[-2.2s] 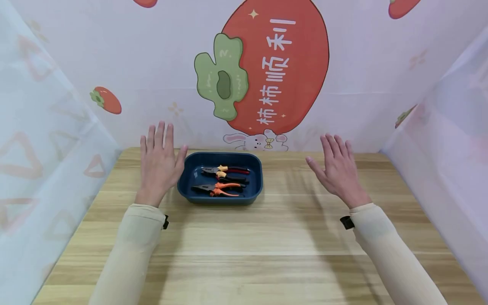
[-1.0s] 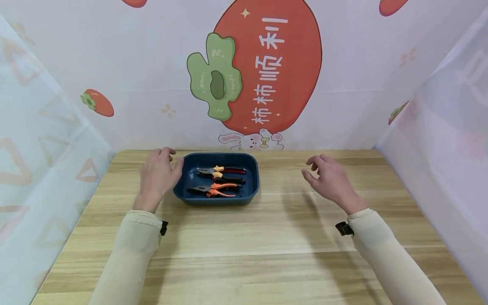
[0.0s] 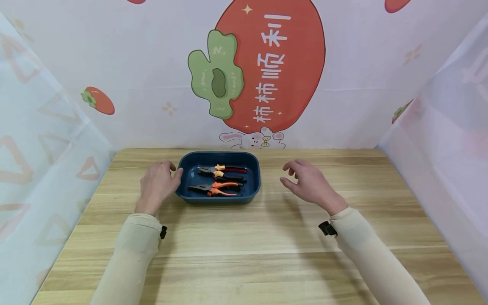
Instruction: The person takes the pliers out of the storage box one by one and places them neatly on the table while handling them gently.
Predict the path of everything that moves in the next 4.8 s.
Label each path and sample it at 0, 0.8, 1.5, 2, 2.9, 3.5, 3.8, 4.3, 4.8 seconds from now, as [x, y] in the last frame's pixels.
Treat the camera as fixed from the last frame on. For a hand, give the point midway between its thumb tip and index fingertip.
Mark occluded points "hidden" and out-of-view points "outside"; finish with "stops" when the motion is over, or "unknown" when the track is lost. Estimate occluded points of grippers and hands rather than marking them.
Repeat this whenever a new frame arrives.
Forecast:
orange and black needle-nose pliers: [215, 188] [215, 188] [215, 188] [215, 188] [219, 192] [220, 192] [220, 191] [221, 189] [224, 182]
right hand: [279, 177] [250, 179] [232, 181] [222, 184] [218, 192] [219, 194] [218, 195] [219, 191] [223, 185]

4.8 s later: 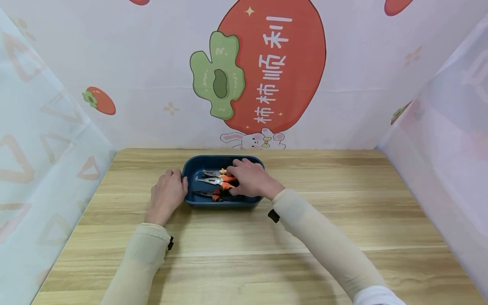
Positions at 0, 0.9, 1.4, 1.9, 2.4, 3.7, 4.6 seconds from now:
orange and black needle-nose pliers: [225, 182] [243, 174] [259, 168] [272, 165] [283, 165] [287, 172] [288, 174]
right hand: [224, 185] [242, 177] [258, 173] [270, 171] [281, 171] [284, 178] [286, 181]

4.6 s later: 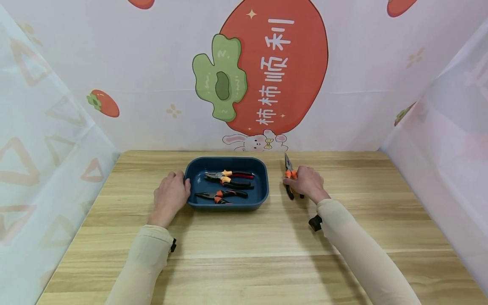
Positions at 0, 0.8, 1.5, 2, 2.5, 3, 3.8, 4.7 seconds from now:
right hand: [288, 182] [287, 182] [286, 183] [286, 183] [287, 179] [282, 174] [255, 171] [230, 174]

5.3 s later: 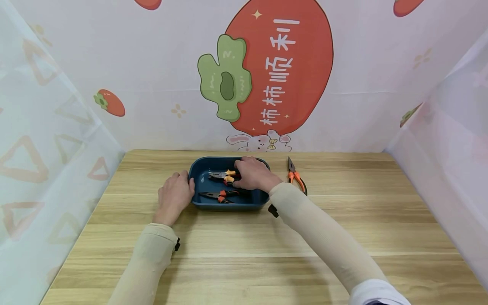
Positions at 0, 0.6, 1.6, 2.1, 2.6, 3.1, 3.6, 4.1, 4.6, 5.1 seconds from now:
yellow and black combination pliers: [230, 176] [229, 176] [229, 176] [231, 176] [231, 172] [232, 169] [235, 168] [242, 166] [250, 163] [258, 163]
right hand: [230, 176] [228, 178] [228, 179] [231, 178] [230, 176] [230, 173] [234, 172] [241, 170] [249, 170] [257, 171]

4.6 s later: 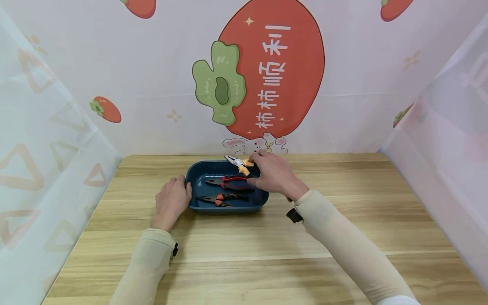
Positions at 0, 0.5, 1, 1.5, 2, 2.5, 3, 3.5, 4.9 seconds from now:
yellow and black combination pliers: [246, 166] [254, 166] [263, 166] [272, 166] [281, 167] [287, 167] [292, 167] [299, 169] [309, 174]
right hand: [244, 173] [253, 173] [262, 173] [271, 173] [280, 174] [286, 174] [291, 175] [299, 176] [308, 182]

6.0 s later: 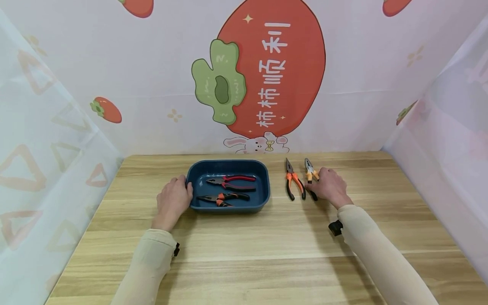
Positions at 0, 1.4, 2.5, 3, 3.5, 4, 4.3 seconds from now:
right hand: [311, 186] [310, 187] [309, 181] [299, 178] [285, 170] [272, 168] [264, 167]

